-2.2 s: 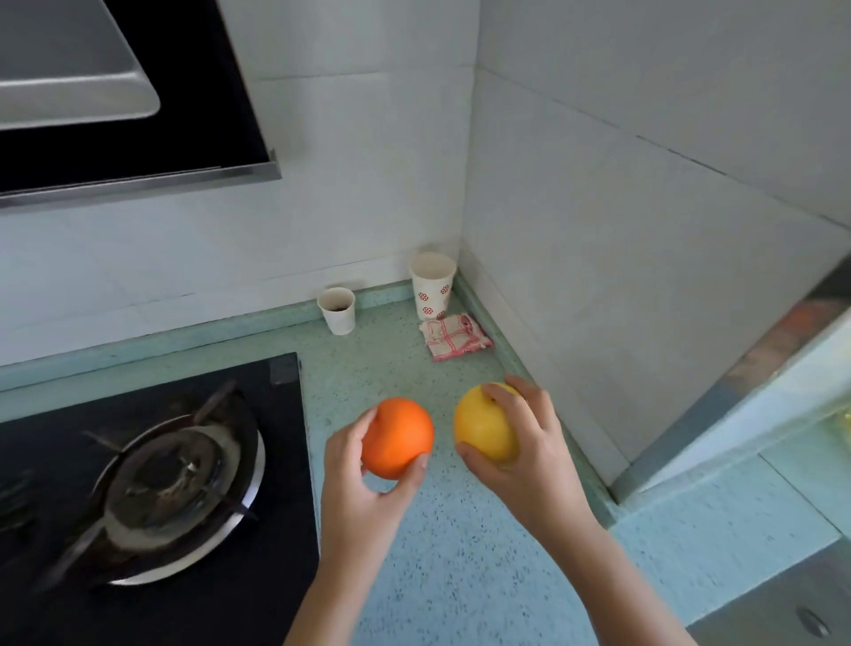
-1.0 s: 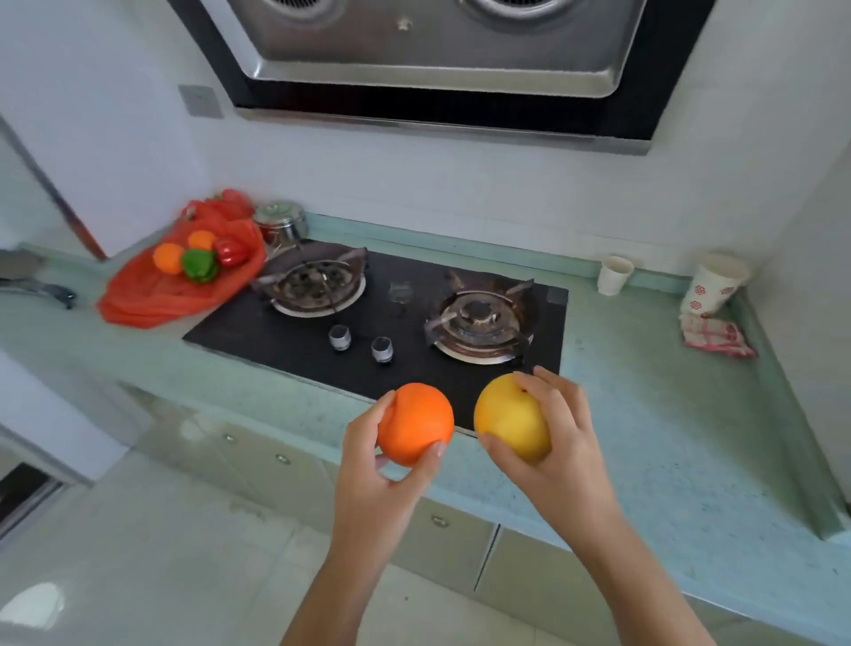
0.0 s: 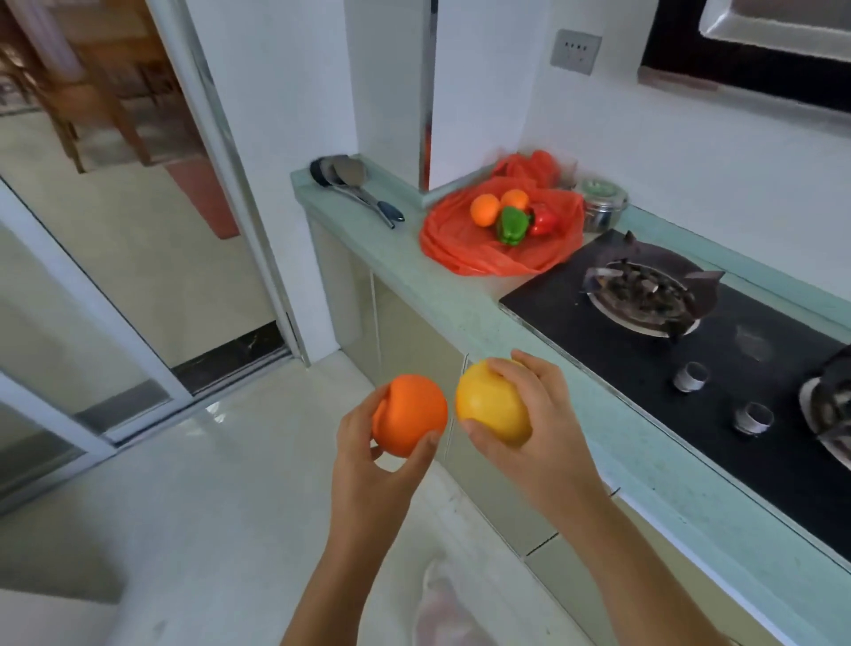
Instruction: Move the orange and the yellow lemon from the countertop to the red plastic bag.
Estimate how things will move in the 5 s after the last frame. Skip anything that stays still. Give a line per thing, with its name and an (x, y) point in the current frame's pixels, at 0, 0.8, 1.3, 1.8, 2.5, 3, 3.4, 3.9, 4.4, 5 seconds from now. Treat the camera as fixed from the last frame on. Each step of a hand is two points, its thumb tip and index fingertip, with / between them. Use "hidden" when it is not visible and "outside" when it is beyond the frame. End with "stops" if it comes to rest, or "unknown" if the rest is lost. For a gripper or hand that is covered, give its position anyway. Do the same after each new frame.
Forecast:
orange: (410, 414) (432, 230) (452, 211) (469, 218) (482, 237) (479, 235) (479, 225) stops
yellow lemon: (496, 402) (496, 223) (503, 216) (508, 236) (504, 251) (504, 251) (502, 240) stops
left hand: (436, 437)/(398, 389) (447, 228)/(429, 193) (459, 205)/(452, 177) (470, 212)/(472, 190) (480, 232)/(485, 218) (481, 227)/(486, 214) (485, 217)/(491, 203) (497, 211)/(509, 208) (495, 243)/(515, 245) (443, 362)/(478, 374)
right hand: (464, 424)/(479, 362) (472, 218)/(492, 181) (480, 198)/(504, 178) (485, 212)/(513, 202) (484, 225)/(513, 218) (482, 224)/(516, 216) (487, 206)/(519, 210) (505, 211)/(525, 216) (500, 256)/(526, 260) (431, 381)/(463, 410)

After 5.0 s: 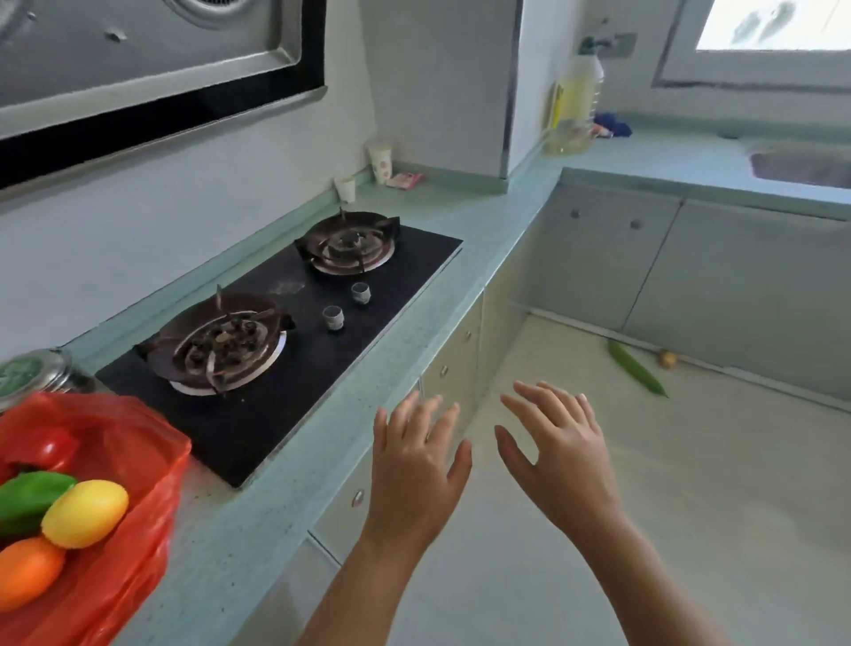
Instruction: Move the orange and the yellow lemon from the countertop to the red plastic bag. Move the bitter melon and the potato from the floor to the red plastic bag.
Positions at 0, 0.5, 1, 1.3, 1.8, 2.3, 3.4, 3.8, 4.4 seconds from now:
left hand: (462, 434)/(453, 408) (613, 407)/(602, 386) (650, 292)/(647, 283) (672, 277)/(670, 270) (769, 239)/(762, 236) (828, 213)/(819, 212) (801, 167)/(790, 169) (792, 184)/(773, 187) (729, 266)/(714, 267)
right hand: (501, 426)/(504, 401) (676, 415)/(680, 399) (702, 295)/(712, 290) (721, 276)/(731, 273) (826, 233)/(832, 232) outside (832, 164)/(828, 165) (820, 176)/(809, 179) (748, 260)/(742, 260)

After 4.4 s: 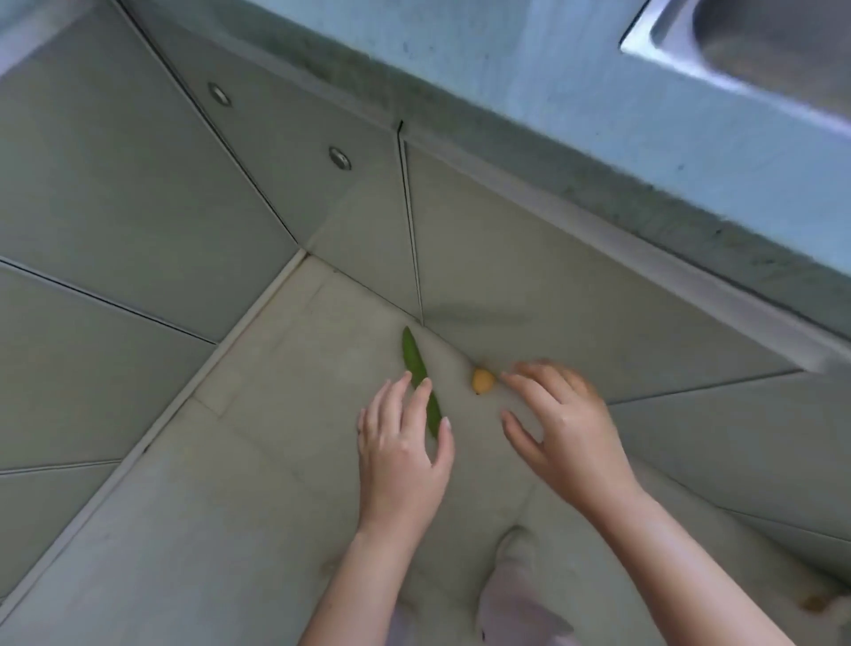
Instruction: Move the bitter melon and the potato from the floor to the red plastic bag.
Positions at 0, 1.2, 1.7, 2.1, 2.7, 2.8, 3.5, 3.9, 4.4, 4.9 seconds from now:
potato: (483, 381) (483, 381) (483, 381) (482, 382) (483, 380) (482, 380) (472, 386) (471, 387) (456, 385) (442, 370)
left hand: (440, 416)/(425, 384) (436, 397)/(423, 385) (443, 407)/(425, 390) (440, 408)/(422, 390) (439, 408)/(423, 389) (439, 408)/(423, 389) (437, 408)/(419, 390) (434, 408)/(414, 392) (431, 405)/(411, 390) (418, 395)/(399, 379)
right hand: (507, 404)/(508, 380) (466, 401)/(465, 385) (474, 397)/(474, 380) (474, 394)/(477, 377) (479, 391)/(478, 376) (478, 391)/(477, 374) (464, 399)/(466, 378) (460, 395)/(465, 373) (447, 392)/(453, 369) (432, 379)/(437, 355)

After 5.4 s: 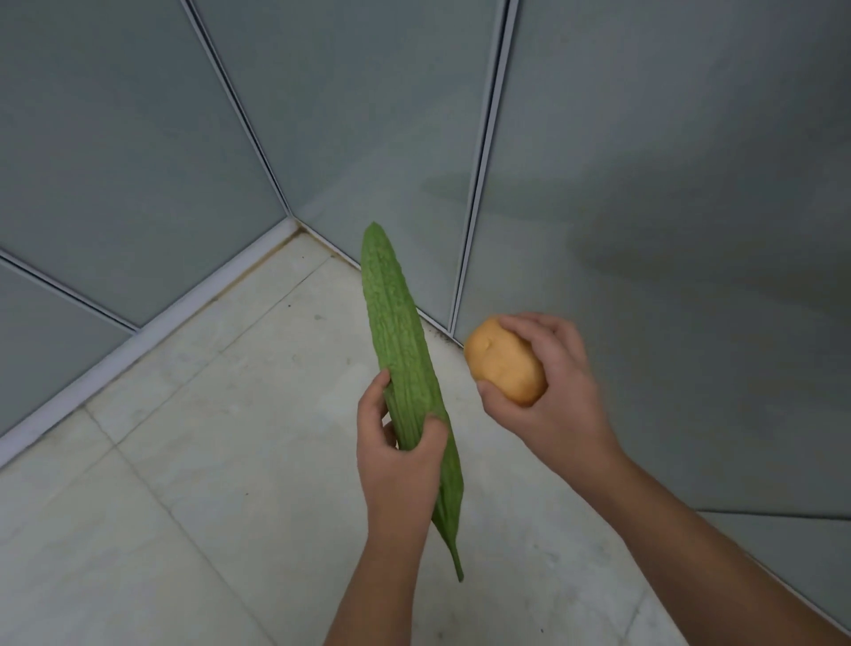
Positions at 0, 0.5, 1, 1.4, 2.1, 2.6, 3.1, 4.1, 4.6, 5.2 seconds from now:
green bitter melon: (414, 388) (304, 13) hidden hidden hidden hidden hidden hidden hidden hidden
left hand: (432, 417)/(394, 366) (401, 208)/outside unknown

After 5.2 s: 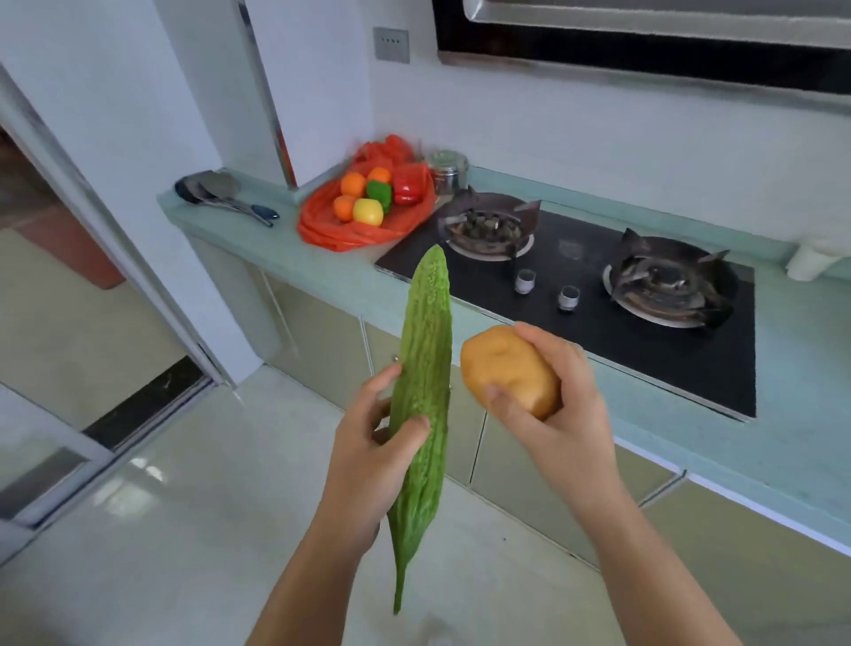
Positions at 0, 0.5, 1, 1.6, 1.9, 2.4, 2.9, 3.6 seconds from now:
green bitter melon: (420, 414) (318, 313) (207, 222) (235, 190) (275, 172) (316, 188) (326, 189) (325, 186)
potato: (509, 373) (388, 276) (258, 193) (281, 174) (311, 161) (343, 175) (355, 178) (391, 184)
left hand: (423, 416)/(412, 360) (322, 322)/(312, 281) (216, 235)/(207, 202) (246, 203)/(240, 177) (283, 185)/(279, 165) (324, 200)/(319, 185) (336, 202)/(331, 189) (348, 186)/(352, 181)
right hand: (487, 394)/(507, 329) (371, 290)/(385, 245) (247, 206)/(257, 169) (271, 180)/(284, 155) (305, 169)/(312, 144) (336, 181)/(348, 161) (347, 183)/(360, 166) (383, 187)/(398, 173)

